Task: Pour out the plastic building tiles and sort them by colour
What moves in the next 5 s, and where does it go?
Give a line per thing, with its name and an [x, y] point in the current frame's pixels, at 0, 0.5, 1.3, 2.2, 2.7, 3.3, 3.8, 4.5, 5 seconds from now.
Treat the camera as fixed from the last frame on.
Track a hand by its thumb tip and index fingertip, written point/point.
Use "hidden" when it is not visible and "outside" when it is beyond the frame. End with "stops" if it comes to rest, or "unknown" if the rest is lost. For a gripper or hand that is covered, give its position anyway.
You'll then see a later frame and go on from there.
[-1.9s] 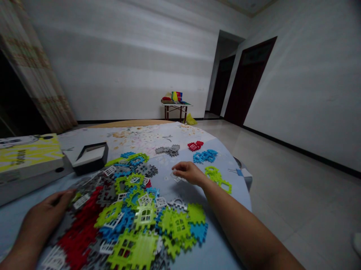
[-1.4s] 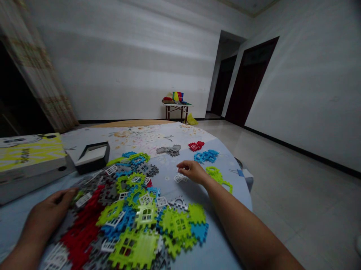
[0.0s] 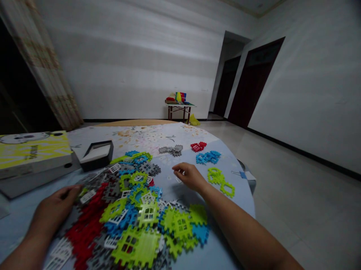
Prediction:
lime green window tile: [149, 198] [149, 198] [149, 198] [149, 198] [146, 204] [147, 196] [210, 161] hidden hidden
right hand: [176, 173]/[172, 170] [152, 203]/[143, 198] [150, 208]/[146, 199] [175, 176]/[170, 172] [155, 200]/[153, 198] [158, 190]/[156, 188] [211, 161]/[209, 162] [186, 180]/[184, 176] [181, 207]/[178, 200]

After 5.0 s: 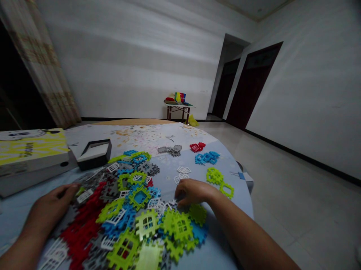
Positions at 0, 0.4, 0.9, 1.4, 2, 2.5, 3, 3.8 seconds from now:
grey toothed ring tile: [178, 204] [177, 180] [174, 151] hidden hidden hidden hidden hidden
bunch of green and blue tiles: [181, 227] [181, 227] [181, 227] [181, 227] [181, 227] [185, 224] [167, 219] [132, 191]
right hand: [180, 207]/[177, 200] [177, 180]/[176, 177] [177, 153]/[177, 147] [177, 171]/[175, 169] [177, 169]/[174, 168] [182, 166]/[179, 165] [183, 169]/[179, 168] [181, 171]/[178, 171]

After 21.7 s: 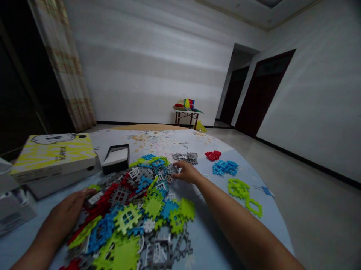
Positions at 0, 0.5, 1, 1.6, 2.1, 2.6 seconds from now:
grey lattice tile: [171, 170] [182, 162] [184, 160] hidden hidden hidden
grey toothed frame tile: hidden [171, 171] [170, 172] [174, 173] [178, 170] [183, 162]
right hand: [173, 177]/[173, 166] [181, 168]/[181, 161] [173, 178]/[170, 174] [177, 178]/[171, 169] [182, 174]/[180, 166] [187, 166]/[186, 159]

